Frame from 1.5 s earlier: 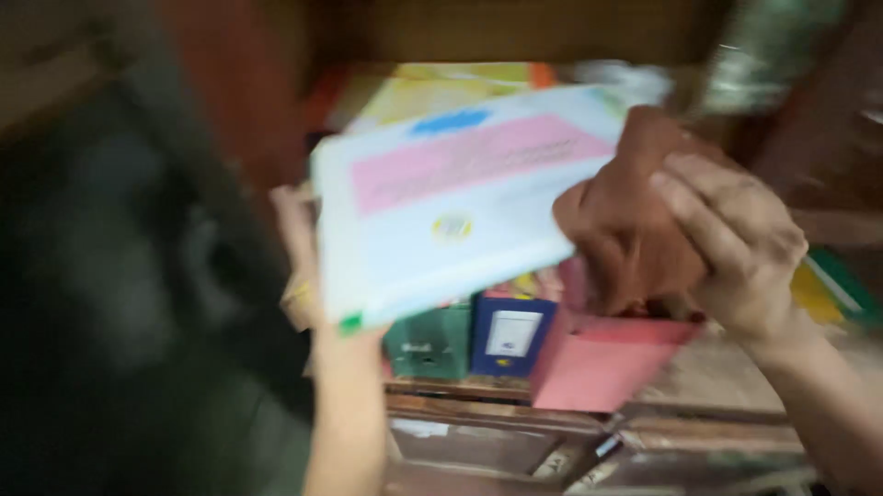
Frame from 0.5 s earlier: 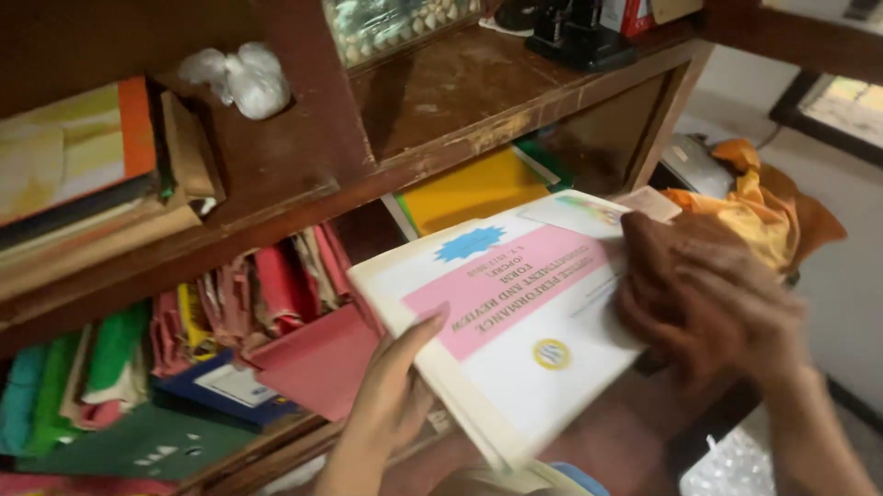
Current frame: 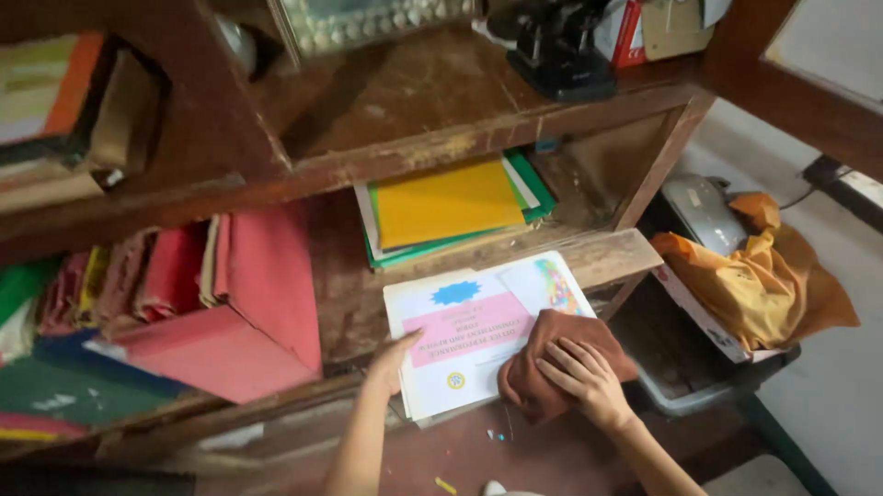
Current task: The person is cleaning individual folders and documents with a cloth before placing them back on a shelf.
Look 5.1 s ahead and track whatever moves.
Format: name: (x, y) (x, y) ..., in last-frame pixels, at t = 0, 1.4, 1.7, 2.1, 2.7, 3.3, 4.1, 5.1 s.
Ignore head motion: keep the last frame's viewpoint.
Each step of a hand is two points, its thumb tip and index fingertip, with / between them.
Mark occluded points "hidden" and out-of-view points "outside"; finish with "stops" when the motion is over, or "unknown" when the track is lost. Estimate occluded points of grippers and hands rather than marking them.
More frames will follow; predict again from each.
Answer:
brown cloth: (559, 361) (538, 313) (452, 328) (561, 266) (496, 292) (544, 273) (541, 282) (539, 279)
white folder with pink title cover: (486, 335) (481, 316) (493, 320) (484, 321) (482, 321) (490, 313) (484, 323) (481, 323)
left hand: (427, 332)/(425, 327) (416, 320)/(382, 313) (401, 321)/(368, 311) (409, 322)/(375, 320) (399, 324)/(372, 319) (399, 313)/(375, 312) (395, 323)/(371, 324) (395, 322)/(370, 325)
right hand: (560, 382)/(540, 363) (558, 318)/(545, 291) (419, 367)/(420, 325) (528, 269)/(542, 246) (474, 311)/(470, 284) (507, 282)/(519, 252) (504, 289)/(516, 259) (502, 288)/(514, 257)

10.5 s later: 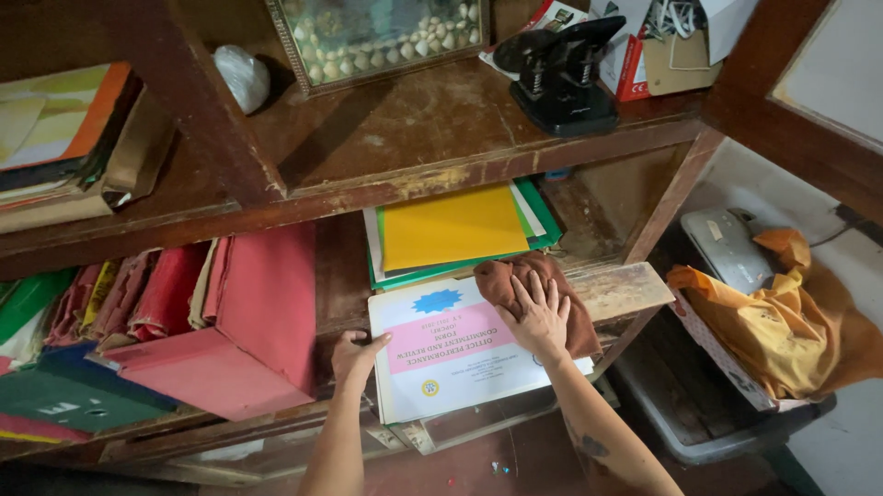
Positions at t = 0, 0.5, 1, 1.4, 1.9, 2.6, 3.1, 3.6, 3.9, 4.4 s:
left hand: (389, 336)/(364, 339) (389, 337)/(366, 341) (385, 328)/(365, 341) (390, 328)/(367, 341) (393, 332)/(368, 342) (384, 320)/(369, 330) (389, 316)/(374, 329) (385, 317)/(371, 330) stops

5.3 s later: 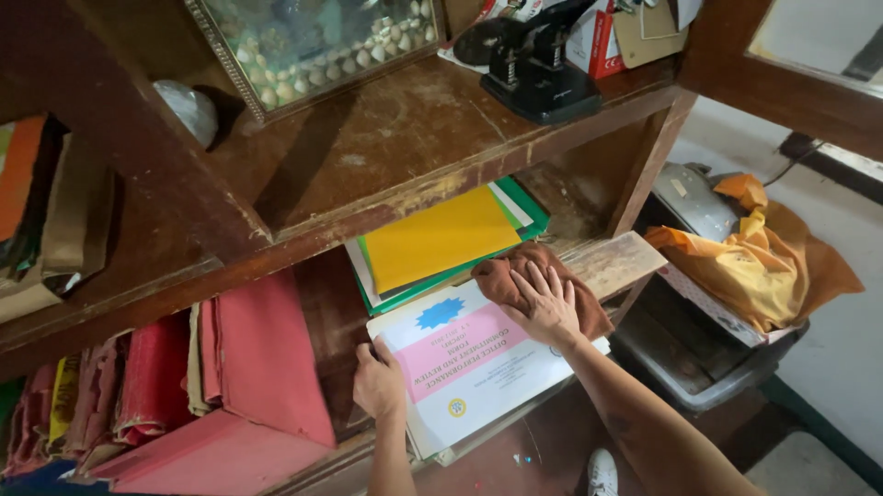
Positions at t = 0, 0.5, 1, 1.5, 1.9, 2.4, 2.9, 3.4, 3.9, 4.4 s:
brown cloth: (541, 289) (541, 291) (450, 349) (538, 292) (537, 292) (537, 290) (537, 290) (535, 290) (533, 289) (440, 335)
left hand: (377, 340)/(373, 353) (394, 335)/(375, 355) (378, 351)/(371, 348) (393, 336)/(373, 355) (394, 336)/(374, 355) (392, 336)/(375, 354) (392, 335)/(374, 355) (390, 335)/(371, 351) (394, 342)/(373, 355) (378, 371)/(357, 347)
right hand: (502, 305)/(511, 270) (502, 305)/(512, 270) (413, 392)/(417, 348) (499, 307)/(509, 272) (498, 308)/(510, 274) (499, 306)/(508, 271) (498, 305)/(509, 270) (494, 307)/(504, 268) (495, 300)/(503, 263) (430, 370)/(415, 328)

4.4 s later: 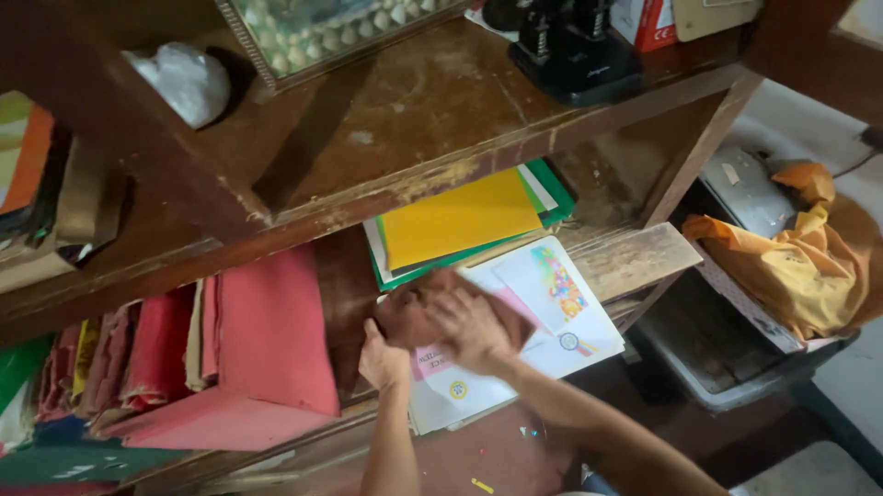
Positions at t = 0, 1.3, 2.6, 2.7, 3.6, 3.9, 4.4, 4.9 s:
brown cloth: (448, 317) (575, 380) (520, 308) (539, 291) (534, 245) (550, 258) (484, 330) (539, 325)
white folder with pink title cover: (499, 331) (529, 362) (481, 286) (478, 285) (485, 293) (479, 291) (481, 292) (487, 290)
left hand: (387, 346)/(368, 321) (437, 363)/(409, 353) (456, 333)/(430, 305) (458, 334)/(427, 308) (430, 330)/(395, 314) (432, 330)/(399, 312) (401, 329)/(379, 318) (410, 365)/(396, 362)
right hand: (436, 351)/(423, 308) (578, 412)/(553, 386) (475, 353)/(469, 305) (499, 321)/(499, 277) (491, 260)/(505, 216) (502, 271)/(527, 229) (463, 377)/(456, 335) (502, 367)/(507, 321)

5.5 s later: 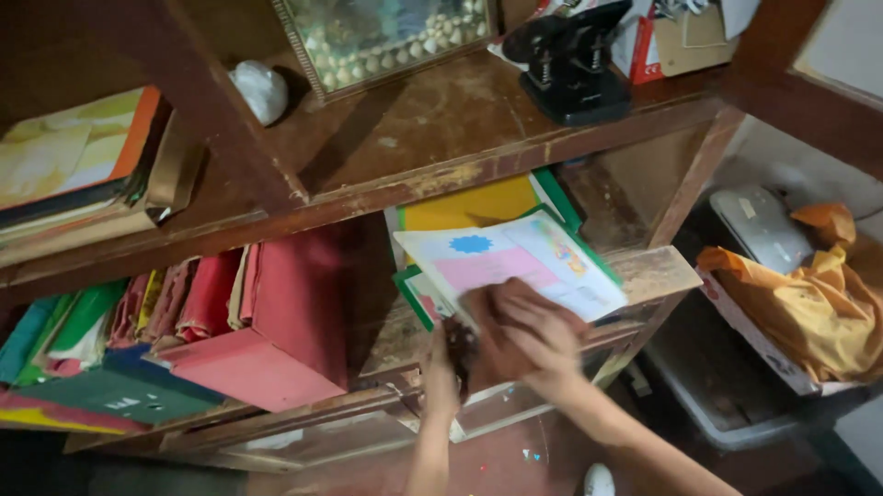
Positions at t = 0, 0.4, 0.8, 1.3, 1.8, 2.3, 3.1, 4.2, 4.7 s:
brown cloth: (513, 331) (725, 311) (675, 336) (676, 320) (459, 304) (562, 239) (597, 285) (570, 371) (577, 380)
white folder with pink title cover: (510, 273) (691, 195) (640, 271) (497, 272) (500, 273) (491, 281) (487, 272) (498, 276) (576, 276)
green folder with printed cover sheet: (490, 296) (489, 302) (483, 275) (491, 280) stops
left hand: (438, 325)/(457, 320) (511, 364)/(487, 326) (472, 314)/(473, 299) (438, 310)/(436, 311) (429, 310)/(422, 323) (431, 312)/(422, 318) (427, 310)/(405, 296) (441, 304)/(446, 294) (526, 368)/(527, 337)
right hand: (503, 352)/(505, 330) (799, 285)/(867, 311) (712, 304)/(723, 296) (686, 292)/(704, 280) (426, 329)/(427, 294) (529, 218)/(551, 195) (576, 302)/(573, 284) (601, 337)/(566, 351) (589, 327)/(597, 308)

